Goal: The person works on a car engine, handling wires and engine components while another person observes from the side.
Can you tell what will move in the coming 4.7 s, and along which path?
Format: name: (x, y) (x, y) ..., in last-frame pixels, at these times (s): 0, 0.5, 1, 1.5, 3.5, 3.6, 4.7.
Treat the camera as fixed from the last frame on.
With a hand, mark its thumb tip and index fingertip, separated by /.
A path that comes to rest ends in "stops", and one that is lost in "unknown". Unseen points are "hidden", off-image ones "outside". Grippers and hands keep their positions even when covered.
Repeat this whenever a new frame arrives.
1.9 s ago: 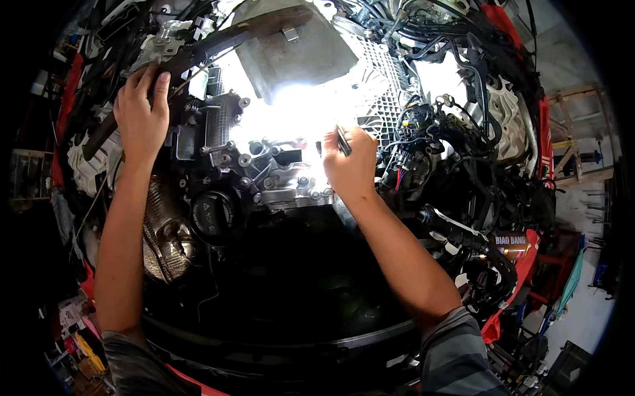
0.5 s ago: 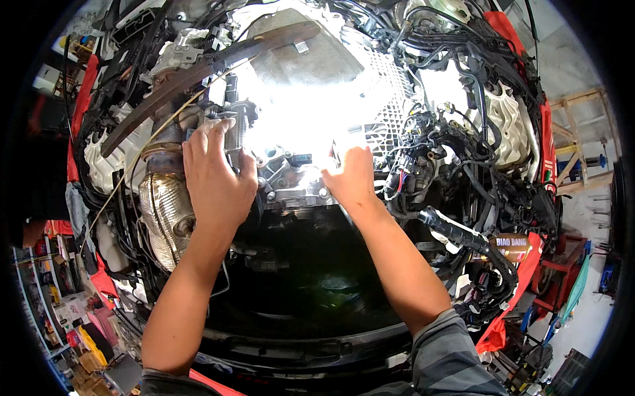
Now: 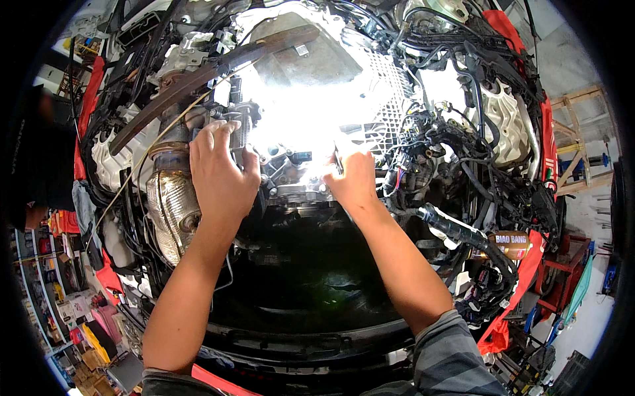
thin flat metal scraper: (337, 160) (343, 172) (354, 184) (364, 187) (181, 144) (183, 144) (193, 140)
right hand: (320, 162)/(331, 161) (333, 170)/(335, 158) (343, 181)/(341, 162) (354, 186)/(347, 168) (329, 165)/(330, 166) (329, 165)/(330, 167) (333, 159)/(322, 154)

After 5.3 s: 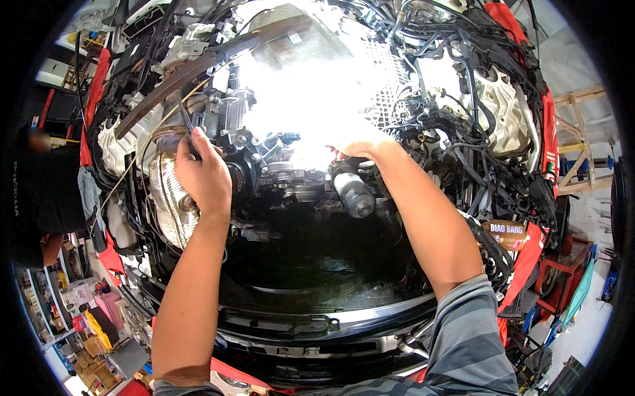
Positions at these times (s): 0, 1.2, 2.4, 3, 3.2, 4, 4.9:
work floodlight with curved metal bar: (270, 46) (270, 46) (281, 21) (309, 9) (309, 10) (318, 25) (318, 25)
thin flat metal scraper: (189, 124) (178, 128) (386, 125) (343, 80) (334, 80) (325, 85) (325, 125)
left hand: (198, 127)/(209, 140) (193, 143)/(207, 152) (200, 55)/(183, 48) (258, 24)/(234, 12) (260, 23)/(236, 10) (261, 129)/(246, 92) (249, 126)/(241, 106)
right hand: (317, 139)/(324, 146) (342, 243)/(337, 224) (377, 126)/(376, 113) (338, 82)/(341, 82) (328, 81)/(333, 84) (324, 91)/(329, 95) (328, 137)/(330, 135)

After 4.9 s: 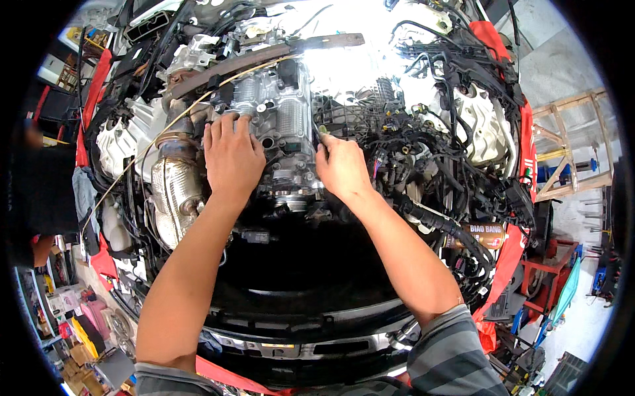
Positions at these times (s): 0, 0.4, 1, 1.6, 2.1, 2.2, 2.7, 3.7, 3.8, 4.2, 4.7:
thin flat metal scraper: (319, 138) (321, 156) (341, 176) (330, 103) (318, 101) (320, 102) (319, 127) (354, 162) (338, 135) (236, 136) (233, 99)
left hand: (251, 136)/(244, 117) (249, 136)/(245, 118) (251, 136)/(246, 119) (250, 137)/(244, 119) (253, 137)/(245, 118) (253, 137)/(245, 118) (252, 139)/(244, 120) (252, 133)/(242, 121) (256, 131)/(248, 127) (236, 128)/(238, 142) (237, 121)/(236, 137)
right hand: (322, 148)/(324, 147) (326, 169)/(326, 161) (347, 184)/(340, 180) (327, 107)/(331, 106) (316, 105)/(321, 107) (317, 106)/(323, 109) (321, 135)/(324, 133) (347, 164)/(347, 152) (333, 143)/(335, 129) (250, 153)/(253, 136) (320, 144)/(324, 144)

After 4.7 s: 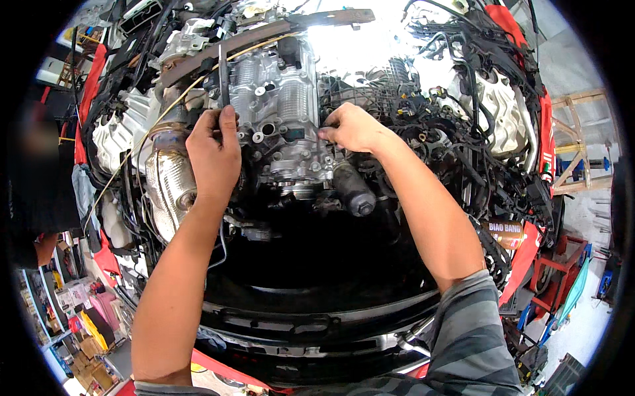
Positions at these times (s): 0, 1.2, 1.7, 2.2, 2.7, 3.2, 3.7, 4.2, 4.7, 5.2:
right hand: (325, 130)/(330, 129) (320, 137)/(332, 137) (334, 128)/(342, 123) (348, 106)/(351, 105) (335, 124)/(336, 118) (327, 128)/(329, 122) (325, 101)/(326, 98) (351, 143)/(356, 138) (327, 130)/(330, 131) (325, 132)/(327, 140)

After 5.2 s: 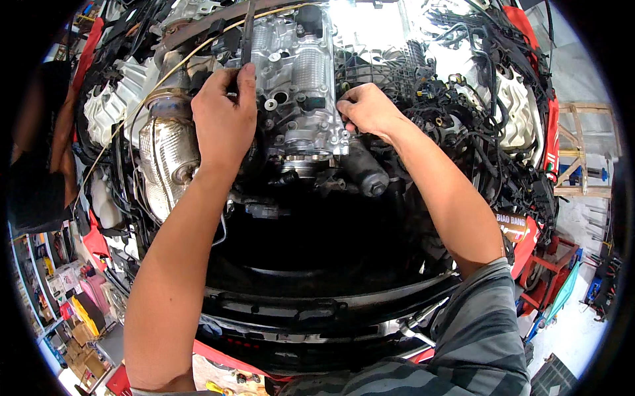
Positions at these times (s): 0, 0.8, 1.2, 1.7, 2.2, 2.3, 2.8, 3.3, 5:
thin flat metal scraper: (248, 42) (252, 42) (254, 44) (239, 252) (227, 360) (168, 338) (157, 288) (154, 285) (167, 224)
left hand: (251, 66)/(244, 80) (256, 66)/(245, 83) (257, 70)/(247, 85) (253, 293)/(263, 288) (236, 368)/(241, 364) (186, 351)/(191, 346) (163, 301)/(163, 294) (163, 297)/(164, 294) (166, 238)/(168, 236)
right hand: (340, 107)/(341, 115) (335, 112)/(348, 117) (351, 122)/(361, 124) (437, 381)/(437, 373) (357, 379)/(362, 371) (356, 368)/(366, 362) outside/(335, 394) (391, 389)/(413, 366) (270, 114)/(273, 97)

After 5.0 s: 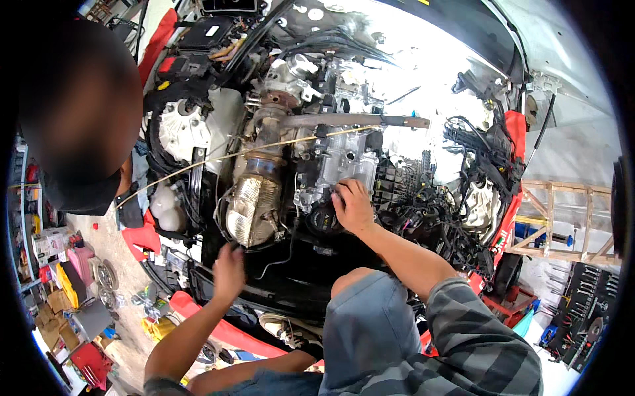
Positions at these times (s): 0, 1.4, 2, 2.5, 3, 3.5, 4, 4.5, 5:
work floodlight with curved metal bar: (389, 121) (389, 121) (390, 122) (394, 109) (376, 69) (364, 71) (371, 68) stops
thin flat metal scraper: (236, 243) hidden (468, 190) (472, 208) (497, 179) (369, 175) (230, 181) (222, 183) hidden
left hand: (237, 253)/(233, 250) (331, 211)/(332, 206) (351, 149)/(335, 119) (353, 125)/(341, 110) (312, 100)/(299, 91) (279, 91)/(276, 75) (228, 175)/(216, 187) (220, 187)/(214, 191) unknown
right hand: (334, 197)/(337, 186) (489, 271)/(482, 276) (462, 190)/(451, 200) (465, 208)/(454, 218) (492, 183)/(484, 190) (381, 141)/(381, 148) (385, 151)/(386, 156) (384, 149)/(384, 152) (376, 135)/(382, 139)

